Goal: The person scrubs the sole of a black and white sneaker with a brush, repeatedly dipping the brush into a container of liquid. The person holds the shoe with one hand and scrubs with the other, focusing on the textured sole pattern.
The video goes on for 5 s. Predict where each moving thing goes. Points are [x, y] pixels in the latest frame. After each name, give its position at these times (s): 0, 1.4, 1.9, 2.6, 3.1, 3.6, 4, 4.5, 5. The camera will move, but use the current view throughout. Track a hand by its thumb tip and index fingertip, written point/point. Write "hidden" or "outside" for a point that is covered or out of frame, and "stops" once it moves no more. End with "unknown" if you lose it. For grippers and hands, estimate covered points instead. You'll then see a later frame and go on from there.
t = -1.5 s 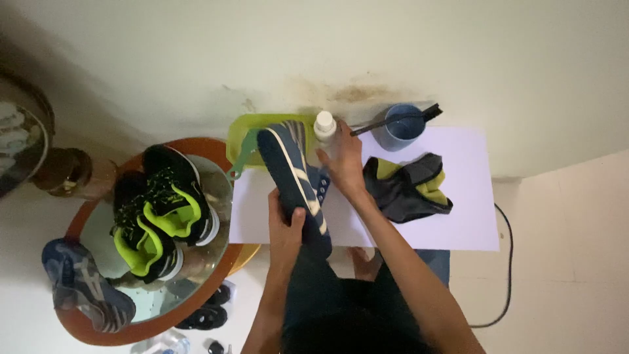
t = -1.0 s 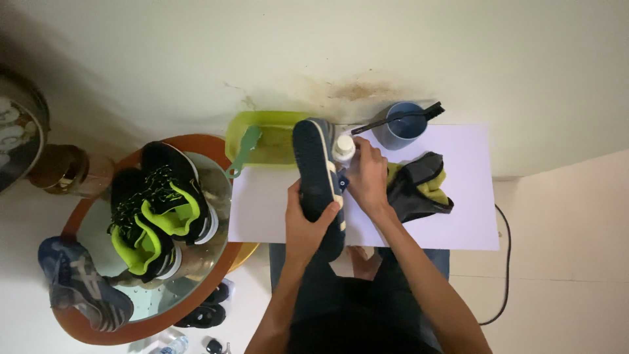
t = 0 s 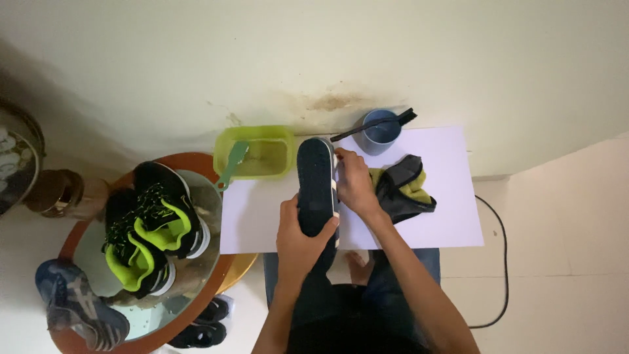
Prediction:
dark navy sneaker with white stripes: [317, 202] [312, 193] [330, 194] [334, 199] [336, 194] [339, 191] stops
black toothbrush: [375, 124] [358, 155] [362, 149] [371, 150] [371, 144] [366, 140] stops
left hand: [337, 218]/[305, 194] [328, 205]/[302, 184] [332, 197]/[309, 174] [292, 168]/[308, 161] [302, 155]/[315, 157] [312, 148]/[319, 144] [316, 147]/[322, 142] [319, 151]/[323, 145] [322, 153]/[323, 134]
right hand: [340, 175]/[337, 152] [336, 161]/[337, 140] [345, 148]/[338, 144] [341, 146]/[337, 144] [346, 141]/[339, 145] [349, 134]/[338, 140] [354, 134]/[343, 139] [352, 136]/[342, 140] [354, 144]/[342, 144]

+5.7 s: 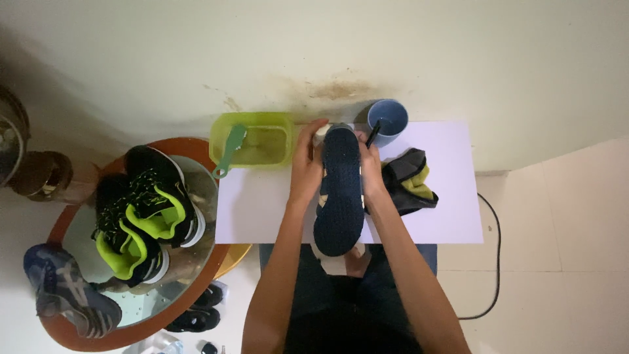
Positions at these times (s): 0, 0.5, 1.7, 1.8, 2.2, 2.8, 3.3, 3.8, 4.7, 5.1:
dark navy sneaker with white stripes: [340, 190] [339, 191] [337, 188] [335, 189] [336, 186] [332, 182] [333, 187] [330, 190] [331, 182] [329, 181]
black toothbrush: [372, 136] [375, 138] [365, 129] [362, 131] [363, 130] [364, 127] [354, 152] [310, 188] [262, 145] [265, 149]
left hand: [320, 142]/[326, 119] [318, 140]/[329, 126] [324, 129]/[333, 135] [324, 130]/[333, 137] [313, 135]/[309, 114] [340, 135]/[314, 113] [313, 143]/[314, 124] [303, 193]/[300, 163] [254, 163]/[255, 162] [254, 167]/[256, 163]
right hand: [354, 136]/[345, 132] [351, 132]/[344, 132] [351, 130]/[343, 130] [350, 135]/[342, 136] [345, 131]/[335, 138] [349, 126]/[342, 125] [349, 139]/[336, 114] [308, 163]/[288, 151] [337, 176]/[347, 155] [337, 176]/[345, 153]

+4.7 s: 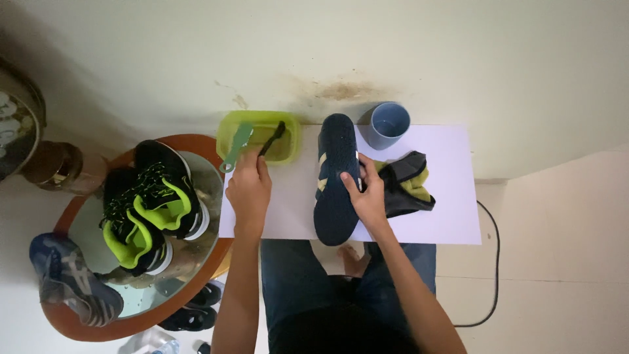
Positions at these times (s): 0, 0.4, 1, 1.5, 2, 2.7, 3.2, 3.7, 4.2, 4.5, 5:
black toothbrush: [270, 142] [274, 146] [329, 178] [335, 170] [330, 156] [331, 190] [339, 195] [338, 195] [272, 143] stops
left hand: [262, 159]/[263, 158] [262, 163]/[264, 160] [322, 193]/[329, 187] [333, 185]/[340, 197] [326, 174]/[336, 190] [329, 211]/[340, 226] [340, 219]/[348, 231] [335, 218]/[345, 232] [269, 159]/[268, 178] [271, 159]/[266, 180] [264, 163]/[262, 180]
right hand: [342, 174]/[352, 154] [342, 174]/[351, 152] [337, 187]/[350, 155] [340, 183]/[350, 154] [344, 181]/[351, 156] [341, 183]/[346, 160] [343, 183]/[349, 160] [346, 183]/[347, 159] [339, 181]/[346, 158] stops

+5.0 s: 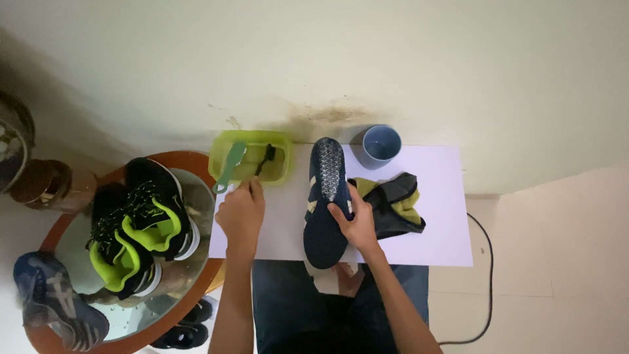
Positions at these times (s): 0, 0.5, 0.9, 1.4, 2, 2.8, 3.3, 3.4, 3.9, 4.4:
black toothbrush: [263, 163] [320, 196] [329, 220] [331, 219] [330, 213] [319, 180] [311, 174] [319, 205] [321, 201] [317, 186]
left hand: [255, 183]/[253, 199] [312, 212]/[321, 222] [326, 243]/[332, 260] [328, 239]/[336, 259] [328, 234]/[334, 252] [318, 199]/[328, 221] [306, 197]/[317, 214] [320, 230]/[328, 245] [324, 231]/[335, 239] [321, 213]/[331, 212]
right hand: [330, 202]/[337, 181] [332, 202]/[337, 181] [335, 203]/[338, 183] [340, 206]/[342, 178] stops

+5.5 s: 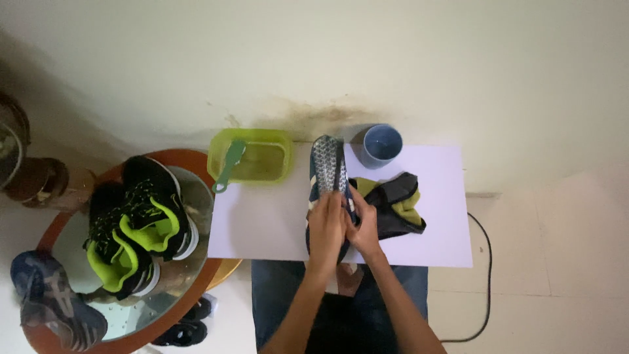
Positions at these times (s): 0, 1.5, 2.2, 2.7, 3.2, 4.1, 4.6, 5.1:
black toothbrush: [337, 171] [327, 200] [321, 221] [327, 232] [328, 224] [326, 182] [324, 146] [330, 228]
left hand: [333, 193]/[344, 206] [318, 225]/[328, 234] [315, 246]/[322, 250] [324, 256]/[333, 254] [326, 249]/[335, 247] [320, 205]/[331, 212] [319, 174]/[332, 175] [326, 254]/[338, 259]

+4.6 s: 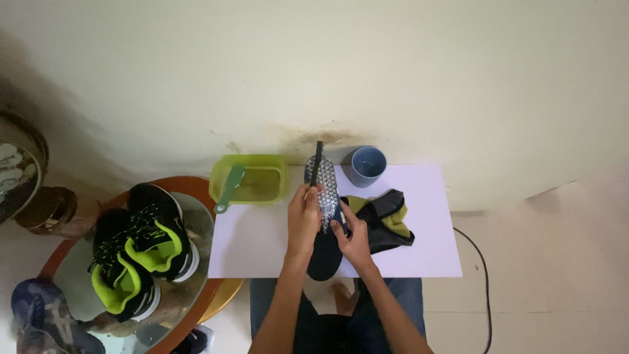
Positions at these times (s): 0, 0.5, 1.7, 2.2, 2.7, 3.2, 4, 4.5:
black toothbrush: [316, 165] [325, 242] [304, 235] [255, 188] [262, 182] [263, 179] [264, 181] [310, 223]
left hand: [312, 190]/[324, 191] [321, 266]/[333, 271] [295, 254]/[309, 254] [251, 204]/[247, 198] [255, 192]/[253, 189] [252, 187]/[252, 188] [253, 200]/[260, 193] [310, 237]/[309, 218]

